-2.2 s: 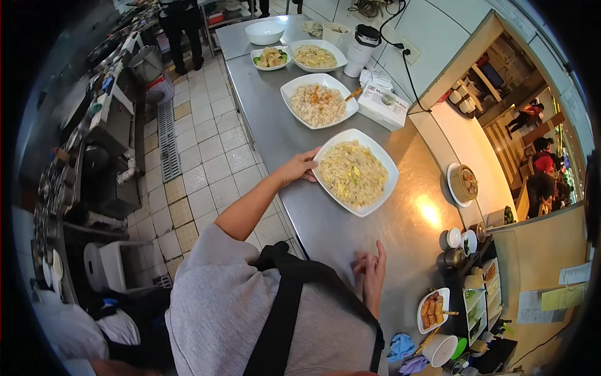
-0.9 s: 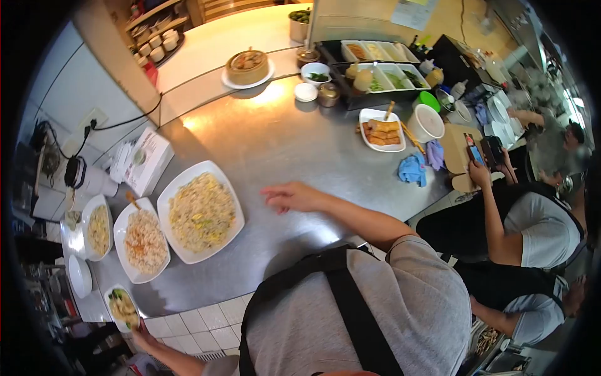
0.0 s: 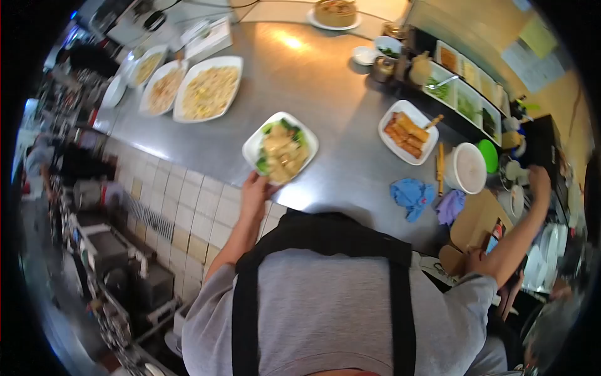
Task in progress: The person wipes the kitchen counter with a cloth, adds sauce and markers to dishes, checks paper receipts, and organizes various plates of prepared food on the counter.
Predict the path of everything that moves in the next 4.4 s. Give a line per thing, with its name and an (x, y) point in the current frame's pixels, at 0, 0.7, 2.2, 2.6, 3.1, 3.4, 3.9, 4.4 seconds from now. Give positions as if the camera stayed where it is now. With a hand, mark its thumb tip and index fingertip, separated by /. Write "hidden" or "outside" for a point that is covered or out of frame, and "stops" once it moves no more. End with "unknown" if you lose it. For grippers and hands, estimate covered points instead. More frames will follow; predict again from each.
small white dish of greens with sauce: (281, 149) (306, 145) (315, 137) (313, 133) stops
white serving spoon: hidden (389, 140) hidden (508, 185) stops
blue cloth: (412, 196) (412, 196) (412, 196) (405, 191) (415, 188) (413, 187) (423, 172) (425, 171)
left hand: (268, 174)/(268, 169) (292, 175)/(296, 170) (284, 156)/(284, 150) (278, 142)/(279, 135) (275, 127)/(283, 124) stops
right hand: (531, 171)/(531, 169) (382, 192)/(387, 168) (524, 175)/(525, 174) (417, 199)/(422, 197) (406, 199)/(408, 192) (406, 199)/(408, 192) (425, 178)/(429, 173) (426, 175)/(430, 169)

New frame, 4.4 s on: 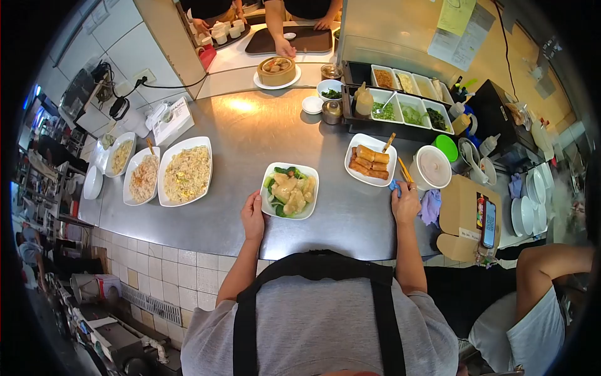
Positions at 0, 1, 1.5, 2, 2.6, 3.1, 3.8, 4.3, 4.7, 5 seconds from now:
blue cloth: (396, 187) (401, 188) (401, 188) (400, 187) (401, 187) (399, 189) (397, 190) (396, 190) (401, 207) (401, 207)
left hand: (257, 196)/(261, 192) (259, 196)/(264, 191) (258, 195)/(265, 191) (258, 195)/(264, 190) (258, 195)/(264, 191) (257, 195)/(263, 191) (250, 198)/(253, 192) (246, 304)/(253, 306) (248, 300)/(254, 302) (228, 264)/(230, 262)
right hand: (398, 190)/(400, 184) (398, 192)/(402, 187) (399, 192)/(403, 188) (398, 191)/(402, 186) (398, 192)/(403, 188) (399, 192)/(402, 187) (396, 190)/(399, 183) (395, 193)/(399, 186) (398, 183)/(401, 186) (328, 129)/(328, 122)

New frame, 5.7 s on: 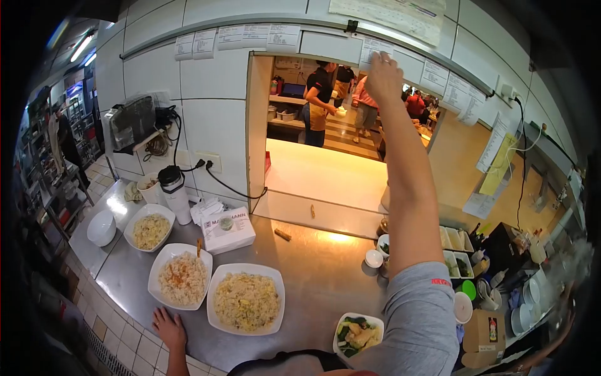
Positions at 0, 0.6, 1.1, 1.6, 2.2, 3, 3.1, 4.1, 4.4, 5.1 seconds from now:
paper receipt: (284, 38) (284, 38) (284, 40) (372, 53) hidden hidden hidden (377, 55) stops
left hand: (176, 317)/(161, 309) (177, 318)/(162, 310) (182, 319)/(164, 307) (183, 321)/(165, 307) (190, 333)/(180, 321) outside outside (283, 362)/(297, 358) (279, 362)/(289, 355) (169, 321)/(164, 313)
right hand: (373, 72)/(377, 58) (378, 66)/(379, 51) (278, 60)/(281, 41) (360, 75)/(370, 58) (354, 206)/(347, 194) unknown

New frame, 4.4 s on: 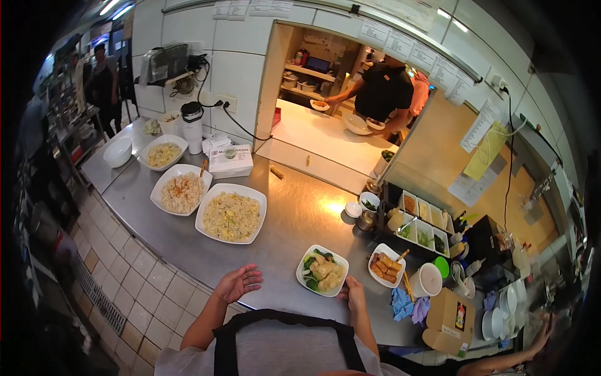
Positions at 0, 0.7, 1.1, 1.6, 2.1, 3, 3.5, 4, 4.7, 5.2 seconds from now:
paper receipt: (281, 8) (281, 8) (279, 7) (331, 19) stops
paper receipt: (260, 8) (260, 8) (260, 8) (260, 8) (260, 8) (249, 85) (238, 224) (296, 251) (298, 246) (247, 242)
left hand: (244, 269)/(255, 267) (161, 226)/(158, 218) (161, 219)/(157, 207) (161, 220)/(157, 206) (160, 220)/(156, 206) (156, 215)/(151, 204) (227, 231)/(234, 218) (283, 268)/(295, 245) (286, 260)/(298, 239) (233, 256)/(242, 236)
right hand: (348, 277)/(342, 277) (288, 93)/(287, 86) (267, 22)/(274, 6) (313, 30)/(326, 15) (274, 11)/(284, 10) (262, 88)/(263, 83) (274, 238)/(277, 227) (393, 281)/(396, 276) (359, 258)/(360, 252) (253, 250)/(261, 229)

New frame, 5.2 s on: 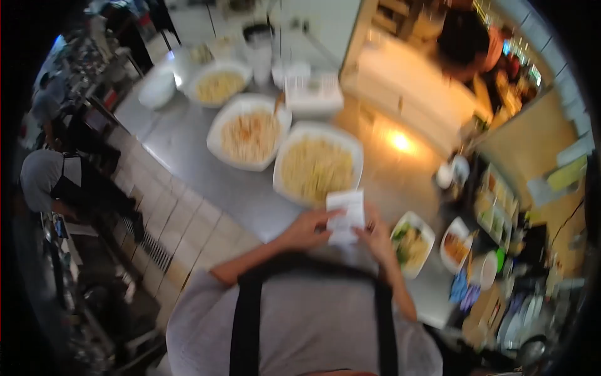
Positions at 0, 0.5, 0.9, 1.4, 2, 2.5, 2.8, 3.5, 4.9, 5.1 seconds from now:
paper receipt: (345, 215) (343, 231) (343, 228) (326, 211) outside hidden outside stops
left hand: (328, 234)/(343, 212) (332, 247)/(344, 224) (331, 249)/(343, 223) (311, 236)/(322, 206) (220, 178)/(215, 165) (201, 161)/(195, 148) (194, 151)/(189, 137) stops
right hand: (352, 227)/(362, 200) (342, 252)/(338, 242) (341, 250)/(333, 237) (339, 212)/(337, 211) outside unknown

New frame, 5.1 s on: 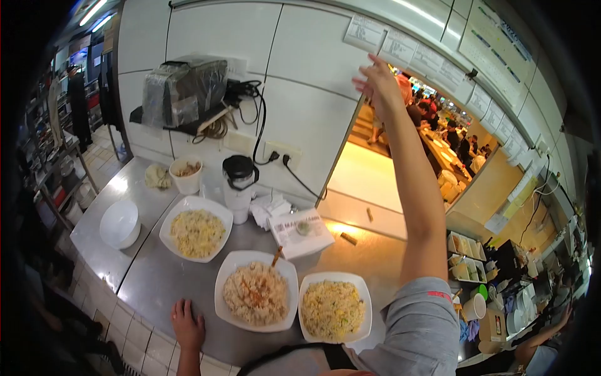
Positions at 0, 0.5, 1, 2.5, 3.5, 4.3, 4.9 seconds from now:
right hand: (360, 71)/(369, 57) (364, 356)/(350, 346) (373, 325)/(370, 317) (432, 341)/(434, 332) (448, 341)/(451, 333) (441, 336)/(443, 330) (441, 332)/(443, 327)

